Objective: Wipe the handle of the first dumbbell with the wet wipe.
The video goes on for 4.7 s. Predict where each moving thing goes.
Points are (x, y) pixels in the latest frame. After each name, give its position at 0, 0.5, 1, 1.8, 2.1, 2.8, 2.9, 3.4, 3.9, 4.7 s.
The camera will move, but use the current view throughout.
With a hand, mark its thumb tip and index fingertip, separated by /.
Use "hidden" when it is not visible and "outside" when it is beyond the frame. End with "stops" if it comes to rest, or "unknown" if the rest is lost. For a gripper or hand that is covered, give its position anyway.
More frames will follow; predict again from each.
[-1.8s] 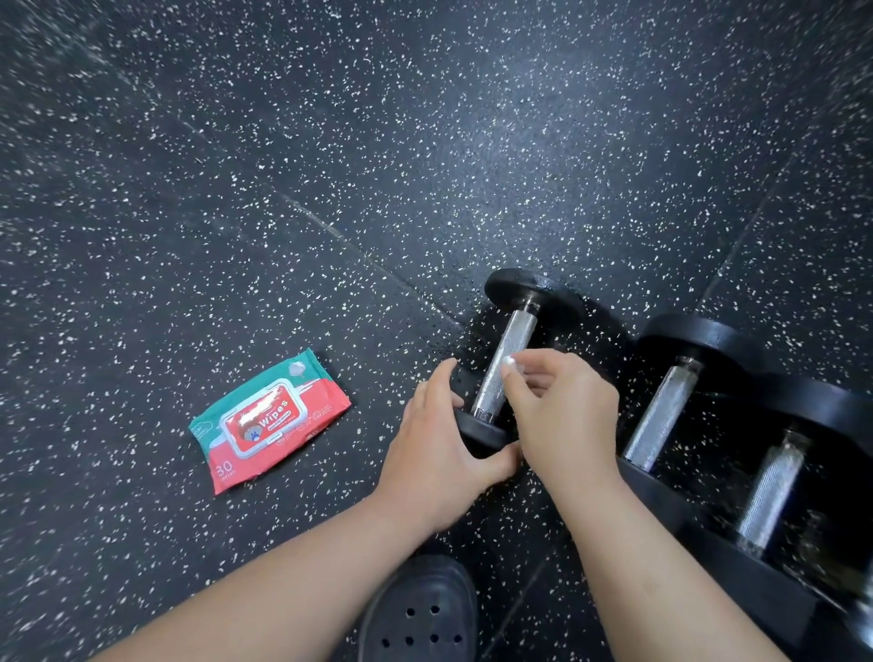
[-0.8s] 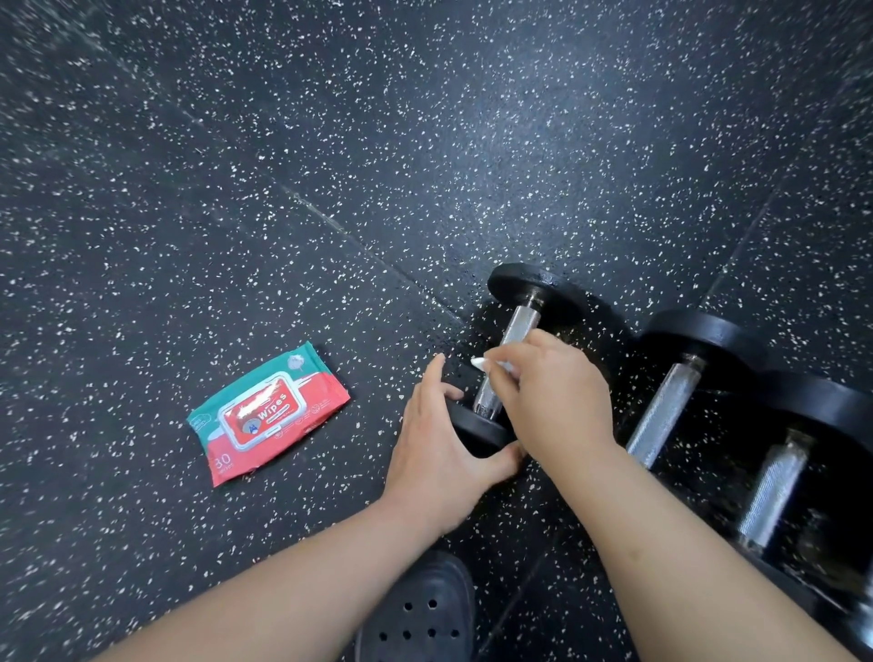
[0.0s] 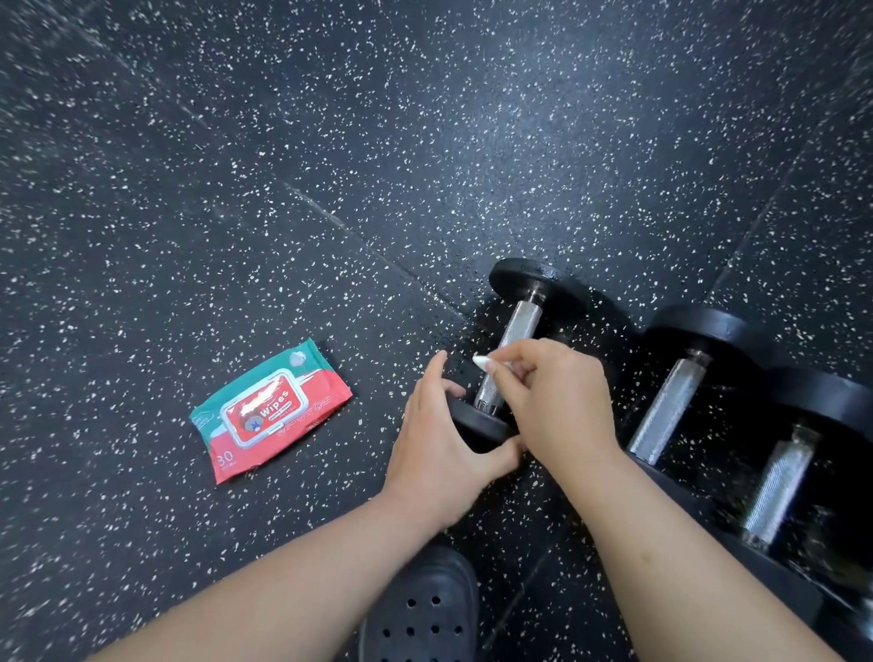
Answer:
white wet wipe: (483, 362) (507, 370) (519, 367) (477, 368) (511, 379) (512, 370) (501, 368) (486, 370) (478, 373) (489, 375)
right hand: (489, 361)/(493, 362) (508, 372)/(520, 379) (518, 363)/(521, 375) (505, 377)/(485, 369) (508, 382)/(490, 374) (513, 368)/(518, 368) (505, 370)/(509, 368) (485, 368)/(482, 363) (479, 354)/(478, 358) (492, 380)/(501, 379)

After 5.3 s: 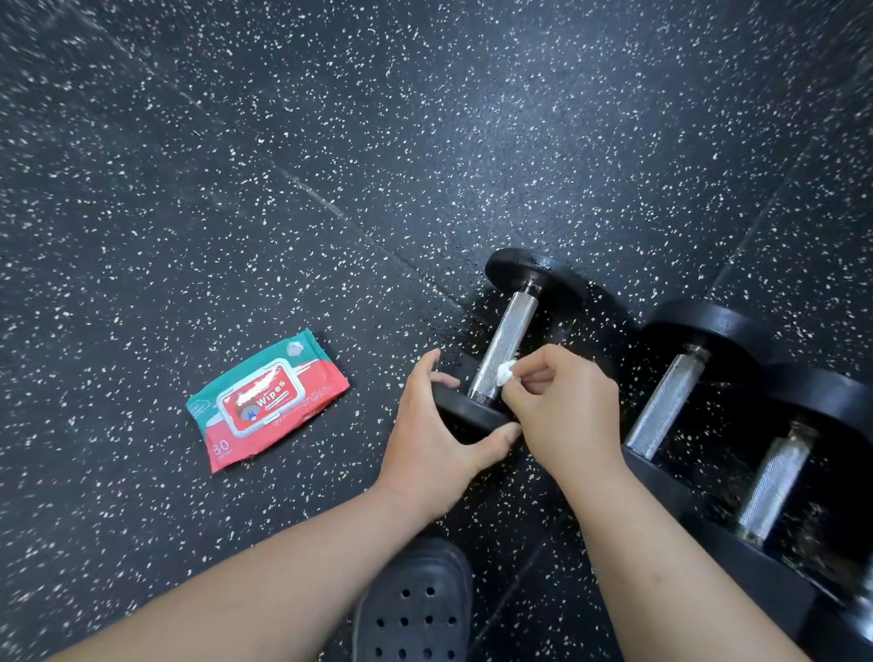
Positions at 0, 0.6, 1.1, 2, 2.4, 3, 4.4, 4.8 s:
white wet wipe: (505, 371) (507, 371) (525, 373) (509, 361) (494, 363) (472, 366) hidden (470, 342)
right hand: (511, 381)/(512, 379) (504, 387)/(504, 374) (539, 381)/(529, 374) (512, 364)/(512, 363) (500, 384)/(486, 374) (483, 389)/(463, 373) (473, 372)/(483, 378) (472, 366)/(473, 374)

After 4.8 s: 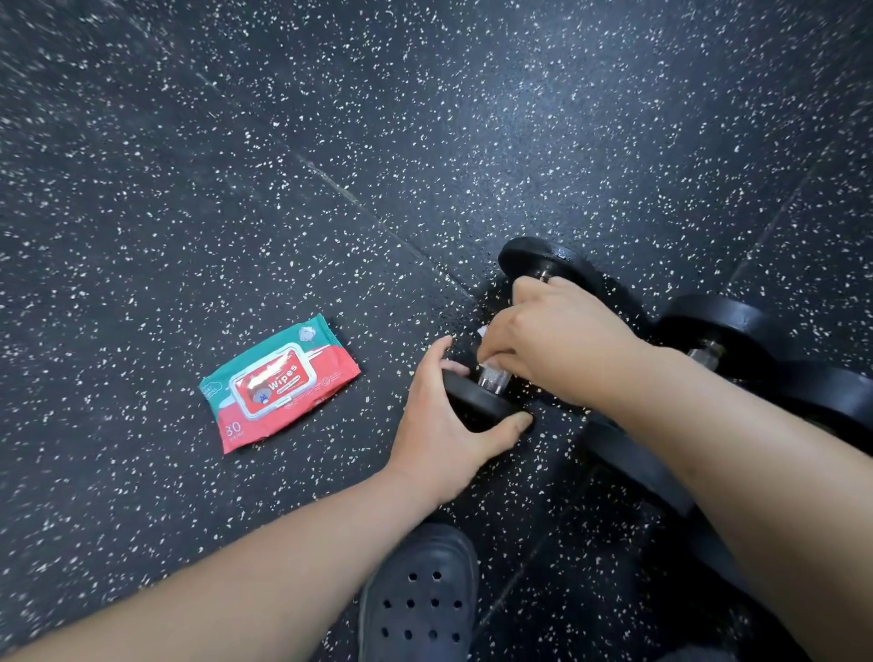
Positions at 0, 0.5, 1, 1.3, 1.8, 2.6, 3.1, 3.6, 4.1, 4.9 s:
white wet wipe: (483, 332) (482, 336) (480, 341) (499, 380) (507, 388) (507, 388) hidden hidden hidden (504, 377)
right hand: (485, 356)/(485, 363) (493, 358)/(490, 361) (483, 360)/(496, 374) (501, 389)/(500, 380) (511, 389)/(523, 365) (507, 388)/(518, 381) (508, 395)/(492, 391) (471, 367)/(472, 372) (469, 360)/(476, 356) (508, 388)/(509, 383)

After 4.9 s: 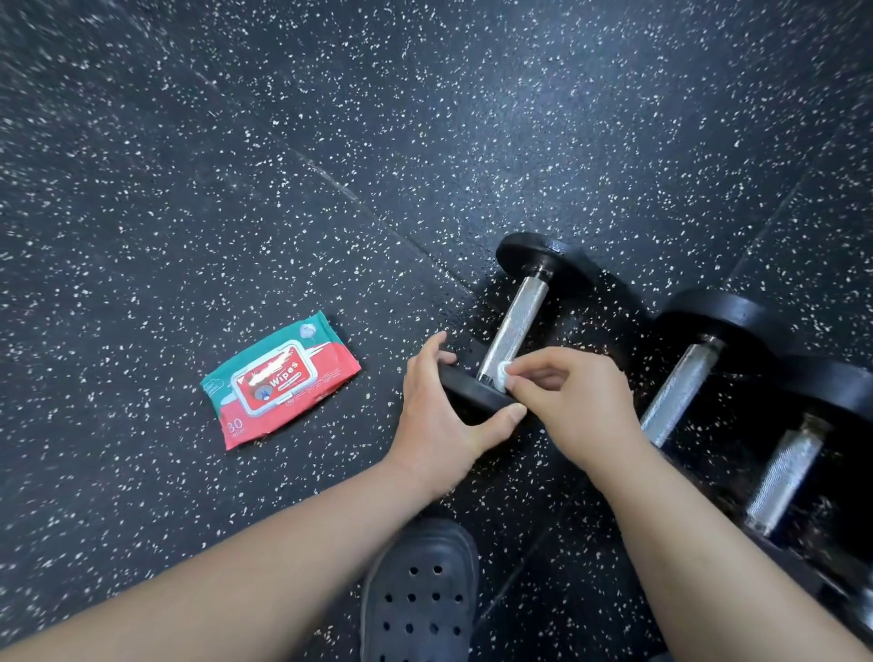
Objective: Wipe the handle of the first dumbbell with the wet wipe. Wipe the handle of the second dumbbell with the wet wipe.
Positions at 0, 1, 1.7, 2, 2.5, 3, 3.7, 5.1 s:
white wet wipe: (503, 373) (473, 360) (528, 308) (500, 327) (561, 364) outside outside (798, 393)
left hand: (520, 413)/(446, 336) (524, 416)/(449, 336) (524, 415)/(452, 336) (524, 417)/(454, 338) (535, 419)/(452, 320) outside outside (659, 403)/(620, 389)
right hand: (507, 384)/(508, 378) (504, 387)/(482, 363) (527, 318)/(518, 303) (503, 348)/(495, 341) (566, 352)/(548, 352) outside outside (815, 387)/(807, 391)

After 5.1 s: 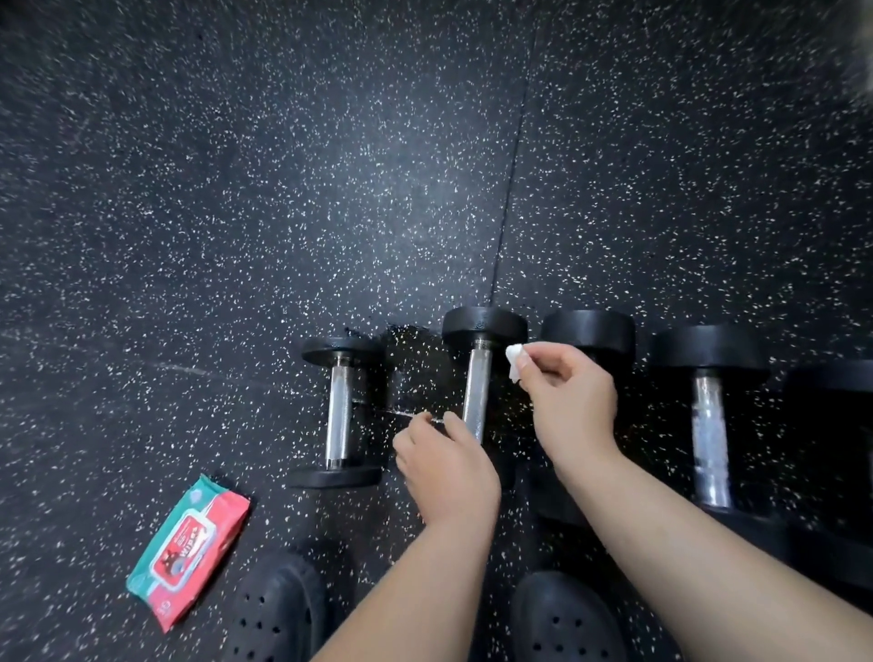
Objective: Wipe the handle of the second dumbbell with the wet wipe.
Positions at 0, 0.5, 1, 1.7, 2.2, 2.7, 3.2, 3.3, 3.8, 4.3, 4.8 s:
white wet wipe: (514, 359) (498, 352) (487, 351) (494, 356) (494, 352) (498, 352) (469, 358) (465, 358) (498, 351) (483, 345) (484, 346)
left hand: (442, 415)/(428, 416) (520, 469)/(410, 436) (521, 472)/(437, 452) (480, 488)/(430, 451) (514, 473)/(441, 456) (519, 473)/(431, 449) (516, 473)/(429, 447) (517, 473)/(431, 448) (517, 472)/(430, 447) (502, 479)/(433, 447) (517, 472)/(429, 445)
right hand: (519, 350)/(522, 354) (501, 346)/(505, 351) (490, 349)/(491, 352) (488, 365)/(496, 354) (495, 347)/(493, 352) (492, 359)/(480, 363) (489, 363)/(472, 364) (492, 365)/(466, 360) (493, 354)/(478, 361) (491, 384)/(488, 351) (486, 369)/(481, 346)

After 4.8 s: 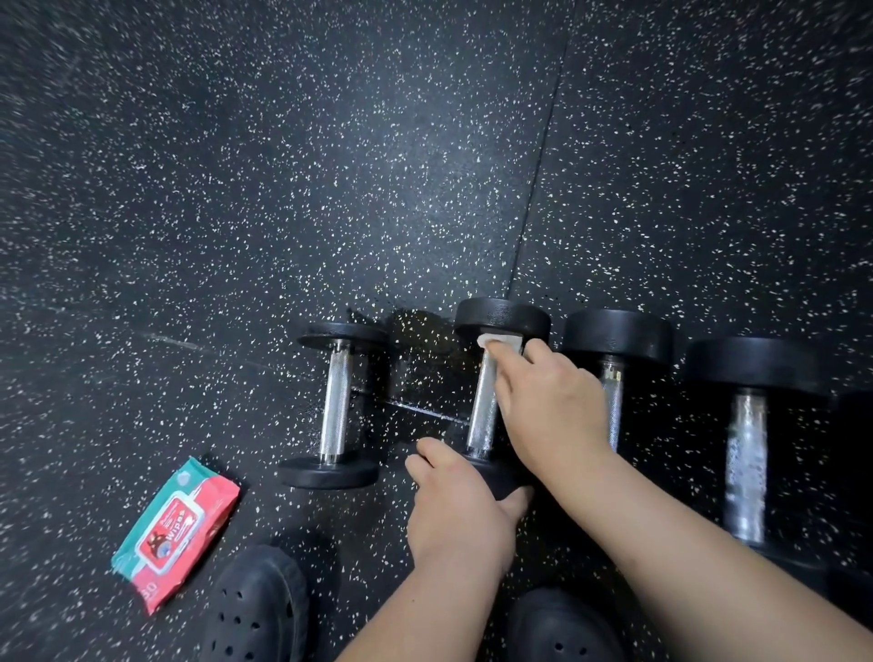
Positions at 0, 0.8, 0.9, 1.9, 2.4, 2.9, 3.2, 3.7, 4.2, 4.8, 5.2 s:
white wet wipe: (499, 343) (503, 348) (505, 347) (476, 346) (483, 347) (505, 359) (506, 358) (508, 358) (507, 350) (486, 366) (476, 366)
left hand: (526, 484)/(432, 446) (526, 483)/(435, 448) (526, 484)/(433, 447) (526, 486)/(435, 449) (525, 486)/(434, 450) (525, 487)/(442, 457) (527, 487)/(444, 457) (527, 487)/(447, 459) (527, 488)/(445, 458) (511, 492)/(442, 456) (514, 490)/(439, 452)
right hand: (500, 368)/(496, 341) (499, 359)/(501, 351) (499, 351)/(507, 354) (499, 358)/(483, 358) (507, 353)/(497, 356) (509, 360)/(509, 361) (513, 355)/(512, 352) (505, 358)/(509, 351) (508, 347)/(513, 349) (488, 378)/(488, 366) (477, 373)/(478, 368)

